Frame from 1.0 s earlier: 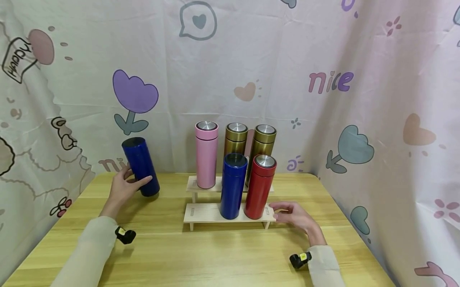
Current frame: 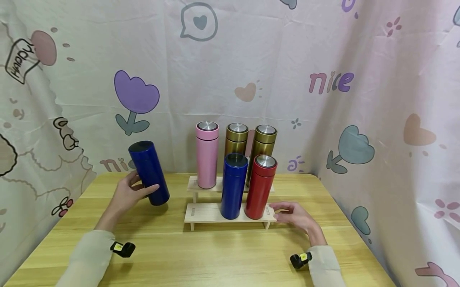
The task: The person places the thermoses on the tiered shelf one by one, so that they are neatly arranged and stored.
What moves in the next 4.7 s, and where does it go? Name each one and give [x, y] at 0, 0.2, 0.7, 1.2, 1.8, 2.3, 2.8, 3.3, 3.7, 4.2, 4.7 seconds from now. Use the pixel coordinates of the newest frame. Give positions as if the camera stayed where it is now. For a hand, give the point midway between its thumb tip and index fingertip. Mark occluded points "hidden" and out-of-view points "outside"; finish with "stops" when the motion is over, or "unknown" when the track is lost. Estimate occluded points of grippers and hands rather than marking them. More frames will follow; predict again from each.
blue thermos: [150, 173] [152, 174] [158, 177] [169, 178] [184, 179] [194, 181] [201, 183] [205, 185] stops
left hand: [142, 177] [145, 177] [152, 181] [163, 182] [178, 184] [190, 186] [197, 188] [200, 190] stops

